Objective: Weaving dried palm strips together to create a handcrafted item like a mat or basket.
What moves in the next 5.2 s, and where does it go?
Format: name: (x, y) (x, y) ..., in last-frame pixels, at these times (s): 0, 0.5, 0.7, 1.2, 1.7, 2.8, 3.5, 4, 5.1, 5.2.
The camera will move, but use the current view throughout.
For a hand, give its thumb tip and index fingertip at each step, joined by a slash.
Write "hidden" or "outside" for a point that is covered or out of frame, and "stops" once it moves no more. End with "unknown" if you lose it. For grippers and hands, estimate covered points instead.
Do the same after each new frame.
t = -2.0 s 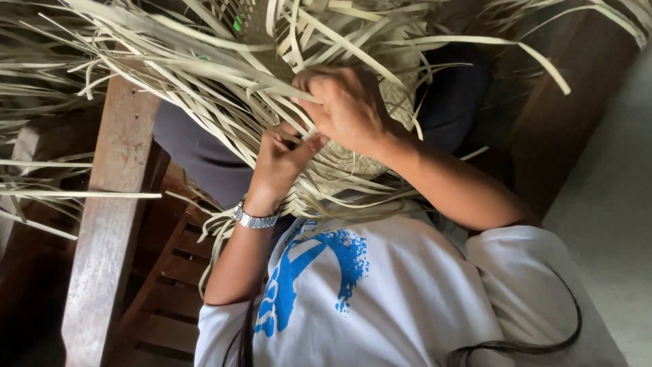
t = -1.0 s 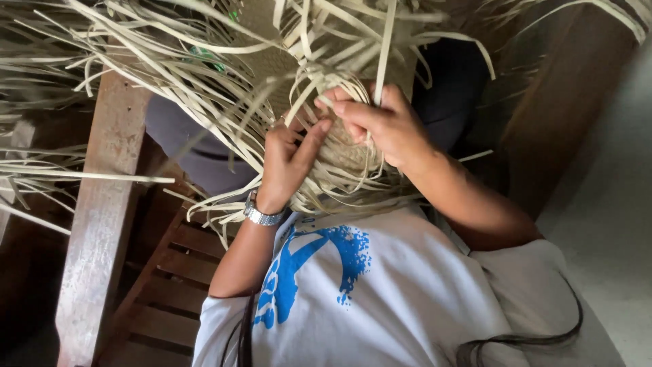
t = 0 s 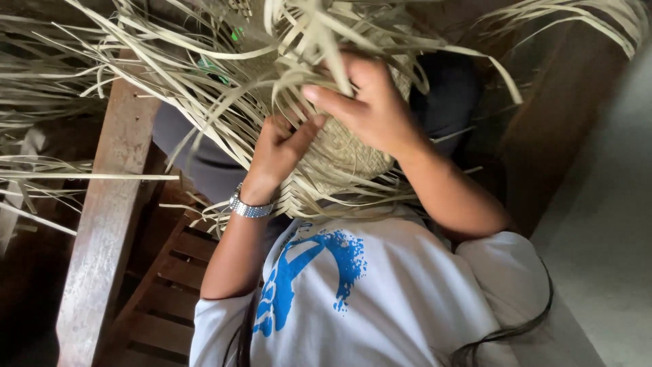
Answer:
partly woven palm basket: (321, 102) (313, 96) (311, 96) (306, 96) (316, 109) (317, 84) (301, 104) (292, 106) (298, 118) (298, 119)
left hand: (325, 119)/(296, 151) (320, 120)/(320, 108) (325, 110)/(304, 143) (329, 113)/(330, 134) (302, 173)/(292, 137) (313, 132)/(293, 122) (270, 155)/(273, 164) (288, 179)/(290, 194) (299, 182)/(306, 188) (299, 179)/(306, 186)
right hand: (304, 91)/(299, 87) outside (558, 62)/outside (371, 102)/(385, 102) (262, 323)/(263, 264) (347, 154)/(343, 147) (332, 139)/(323, 131) (350, 140)/(342, 136) (320, 197)/(322, 194) (321, 193)/(316, 193)

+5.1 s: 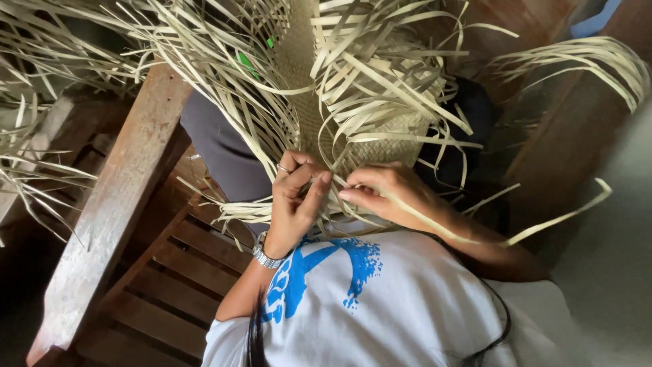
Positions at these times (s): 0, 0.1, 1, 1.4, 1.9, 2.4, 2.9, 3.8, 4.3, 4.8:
partly woven palm basket: (334, 114) (335, 114) (333, 129) (340, 129) (331, 107) (338, 103) (343, 101) (338, 103) (338, 103) (320, 105)
left hand: (327, 174)/(331, 182) (327, 172)/(331, 180) (330, 179)/(325, 200) (328, 173)/(332, 183) (324, 164)/(328, 159) (331, 165)/(333, 170) (330, 156)/(335, 164) (332, 150)/(333, 168) (345, 172)/(343, 170) (341, 171)/(339, 177)
right hand: (343, 193)/(344, 191) (346, 188)/(340, 188) (312, 161)/(320, 142) (321, 207)/(315, 209) (334, 185)/(350, 178) (340, 191)/(340, 193) (315, 116)/(304, 118) (351, 169)/(350, 165) (365, 193)/(356, 190) (357, 145)/(351, 149)

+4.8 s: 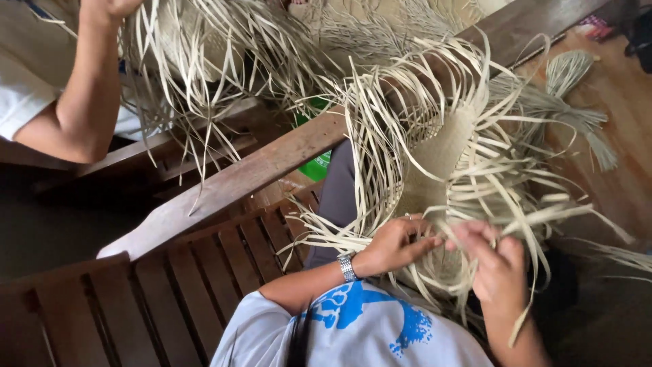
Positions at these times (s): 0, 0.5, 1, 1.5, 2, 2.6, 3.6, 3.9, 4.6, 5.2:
partly woven palm basket: (448, 189) (448, 192) (464, 196) (465, 196) (474, 195) (451, 194) (471, 191) (471, 192) (471, 196) (484, 196)
left hand: (439, 240)/(430, 246) (431, 232)/(428, 232) (443, 229)/(437, 233) (445, 221)/(440, 228) (447, 238)/(440, 241) (411, 231)/(408, 226) (476, 215)/(466, 219) (478, 209)/(480, 212) (435, 141)/(428, 137) (426, 185)/(428, 200)
right hand: (461, 230)/(452, 230) (435, 226)/(441, 220) (447, 249)/(449, 241) (450, 242)/(448, 254) (466, 193)/(458, 195) (445, 209)/(451, 220) (561, 304)/(572, 291) (443, 241)/(477, 229) (497, 245)/(495, 224) (470, 234)/(486, 219)

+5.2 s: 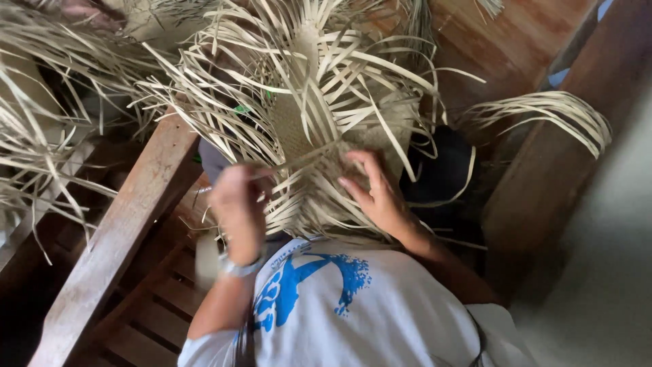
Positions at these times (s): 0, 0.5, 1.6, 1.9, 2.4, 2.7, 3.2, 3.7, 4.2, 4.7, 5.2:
partly woven palm basket: (326, 138) (319, 141) (310, 141) (315, 136) (330, 125) (329, 132) (321, 141) (308, 138) (311, 144) (303, 143) (308, 138)
left hand: (255, 165)/(276, 173) (203, 240)/(188, 229) (282, 189)/(281, 200) (300, 180)/(291, 186) (320, 170)/(314, 187) (325, 171)/(312, 187) (309, 190)/(306, 206) (300, 196)/(300, 197) (300, 200)/(302, 204) (305, 195)/(297, 199) (297, 189)/(303, 189)
right hand: (339, 178)/(345, 155) (332, 192)/(328, 170) (365, 143)/(394, 122) (381, 120)/(390, 106) (396, 125)/(405, 113) (400, 155)/(400, 151) (343, 198)/(339, 182) (307, 200)/(301, 181) (316, 222)/(308, 215) (289, 191)/(288, 187) (307, 192)/(308, 189)

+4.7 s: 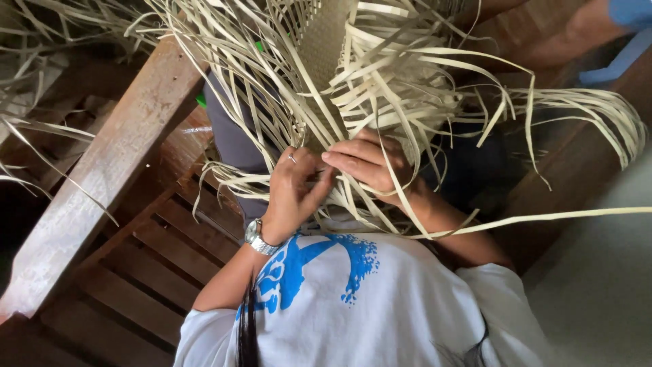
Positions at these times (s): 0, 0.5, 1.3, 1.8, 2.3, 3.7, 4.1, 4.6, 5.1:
partly woven palm basket: (348, 107) (352, 100) (350, 90) (361, 99) (359, 95) (357, 95) (362, 103) (356, 100) (357, 96)
left hand: (336, 168)/(325, 171) (328, 160)/(333, 160) (340, 159)/(340, 155) (345, 155)/(347, 159) (335, 160)/(342, 155) (333, 132)/(342, 147) (350, 131)/(347, 124) (353, 124)/(347, 136) (355, 133)/(357, 131)
right hand: (327, 165)/(327, 159) (342, 167)/(341, 162) (347, 153)/(336, 132) (366, 167)/(352, 163) (353, 148)/(346, 140) (353, 153)/(355, 150) (349, 192)/(355, 178) (610, 274)/(631, 266) (342, 180)/(362, 145)

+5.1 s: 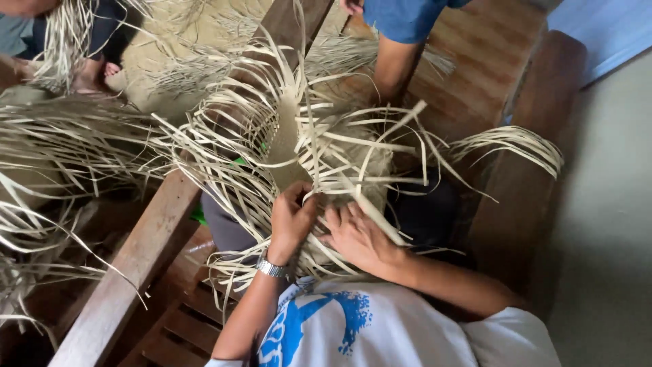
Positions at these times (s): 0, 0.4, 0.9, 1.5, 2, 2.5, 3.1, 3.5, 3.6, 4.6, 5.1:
partly woven palm basket: (316, 173) (314, 179) (317, 177) (317, 173) (316, 171) (309, 179) (310, 181) (308, 181) (306, 181) (298, 182) (292, 186)
left hand: (321, 199)/(322, 197) (251, 145)/(258, 148) (296, 203)/(296, 210) (308, 206)/(304, 215) (300, 202)/(296, 210) (255, 269)/(248, 270) (186, 307)/(184, 305) (87, 317)/(64, 273) (156, 290)/(99, 252) (285, 231)/(287, 236) (279, 233)/(283, 238)
right hand: (324, 241)/(330, 208) (353, 252)/(344, 247) (331, 238)/(340, 235) (340, 172)/(339, 178) (286, 255)/(279, 253) (317, 211)/(312, 204) (308, 179)/(311, 180) (307, 184)/(299, 179) (310, 179)/(304, 179) (309, 232)/(298, 221) (280, 233)/(282, 226)

